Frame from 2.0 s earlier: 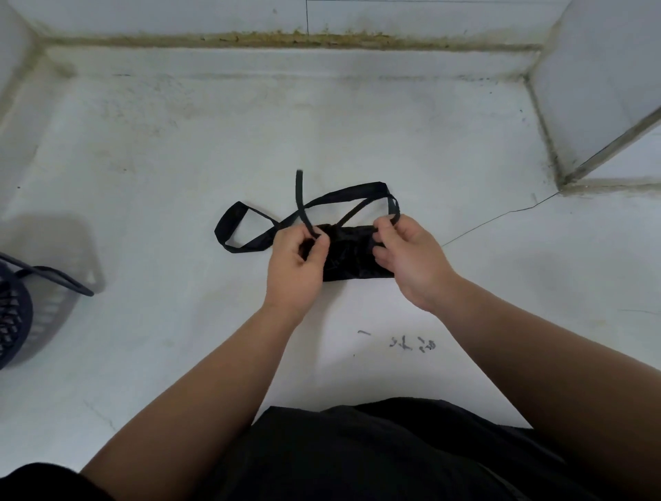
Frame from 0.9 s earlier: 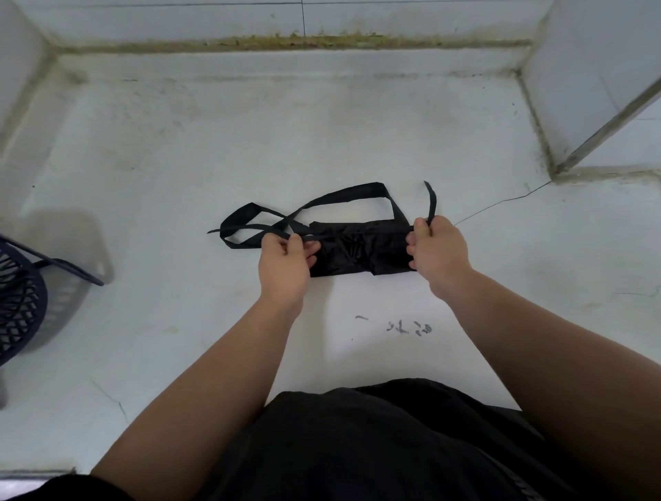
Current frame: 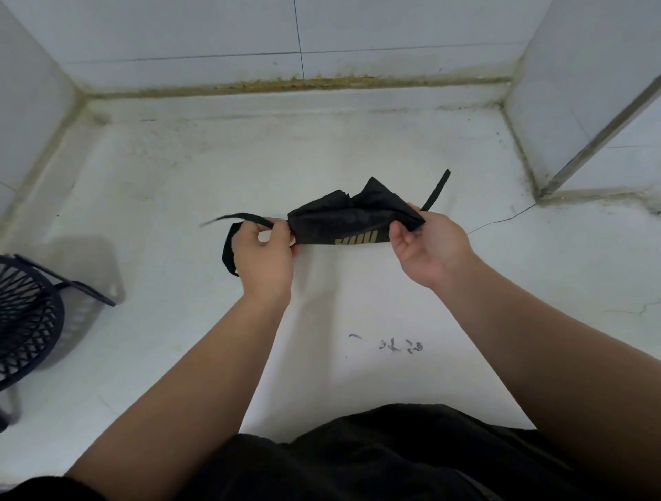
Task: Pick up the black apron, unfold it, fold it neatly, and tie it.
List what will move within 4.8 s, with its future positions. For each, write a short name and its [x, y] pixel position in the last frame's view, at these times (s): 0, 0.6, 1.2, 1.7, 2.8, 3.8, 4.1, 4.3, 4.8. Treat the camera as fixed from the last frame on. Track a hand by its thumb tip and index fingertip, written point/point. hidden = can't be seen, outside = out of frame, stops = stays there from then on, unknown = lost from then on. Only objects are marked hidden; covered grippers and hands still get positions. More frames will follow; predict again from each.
black apron with yellow print: [354, 219] [345, 247] [343, 255] [339, 241] [345, 249] [346, 273] stops
left hand: [279, 224]/[280, 226] [286, 249]/[290, 252] [314, 239]/[309, 243] [331, 238]/[304, 234] [332, 229]/[344, 225] [353, 243]/[358, 242] [338, 243]/[347, 241] [342, 247]/[354, 238] [340, 245]/[344, 245]
right hand: [400, 216]/[397, 205] [378, 234]/[375, 225] [378, 229]/[374, 230] [350, 245]/[359, 228] [351, 230]/[347, 233] [345, 241]/[349, 258] [350, 237]/[349, 257] [339, 234]/[356, 265] [339, 252]/[367, 261]

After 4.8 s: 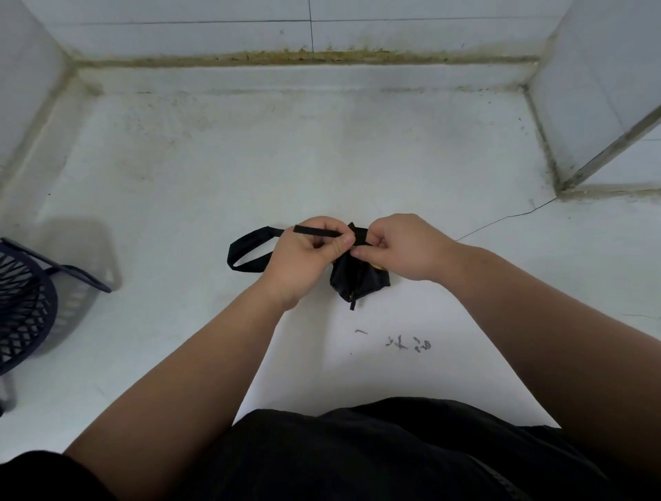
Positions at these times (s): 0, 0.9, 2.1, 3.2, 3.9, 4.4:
black apron with yellow print: [357, 268] [343, 253] [333, 239] [336, 239] [337, 258] [339, 259]
left hand: [349, 237]/[354, 238] [328, 240]/[333, 240] [327, 249]/[315, 236] [315, 217]/[326, 225] [329, 227]/[339, 240] [337, 242]/[338, 231]
right hand: [348, 244]/[377, 255] [361, 220]/[359, 236] [351, 222]/[348, 231] [357, 217]/[357, 227] [340, 230]/[336, 232] [344, 224]/[347, 244]

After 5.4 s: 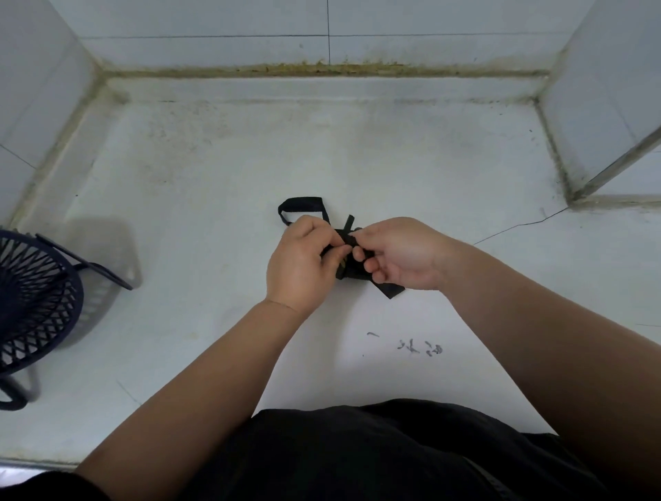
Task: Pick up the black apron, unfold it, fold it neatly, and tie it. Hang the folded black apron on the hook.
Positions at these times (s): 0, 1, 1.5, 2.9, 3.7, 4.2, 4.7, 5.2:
black apron with yellow print: [351, 259] [337, 194] [352, 240] hidden hidden hidden hidden hidden
left hand: [342, 245]/[339, 246] [330, 207]/[328, 214] [443, 216]/[438, 198] unknown
right hand: [354, 239]/[348, 251] [395, 242]/[394, 216] [481, 203]/[478, 202] unknown

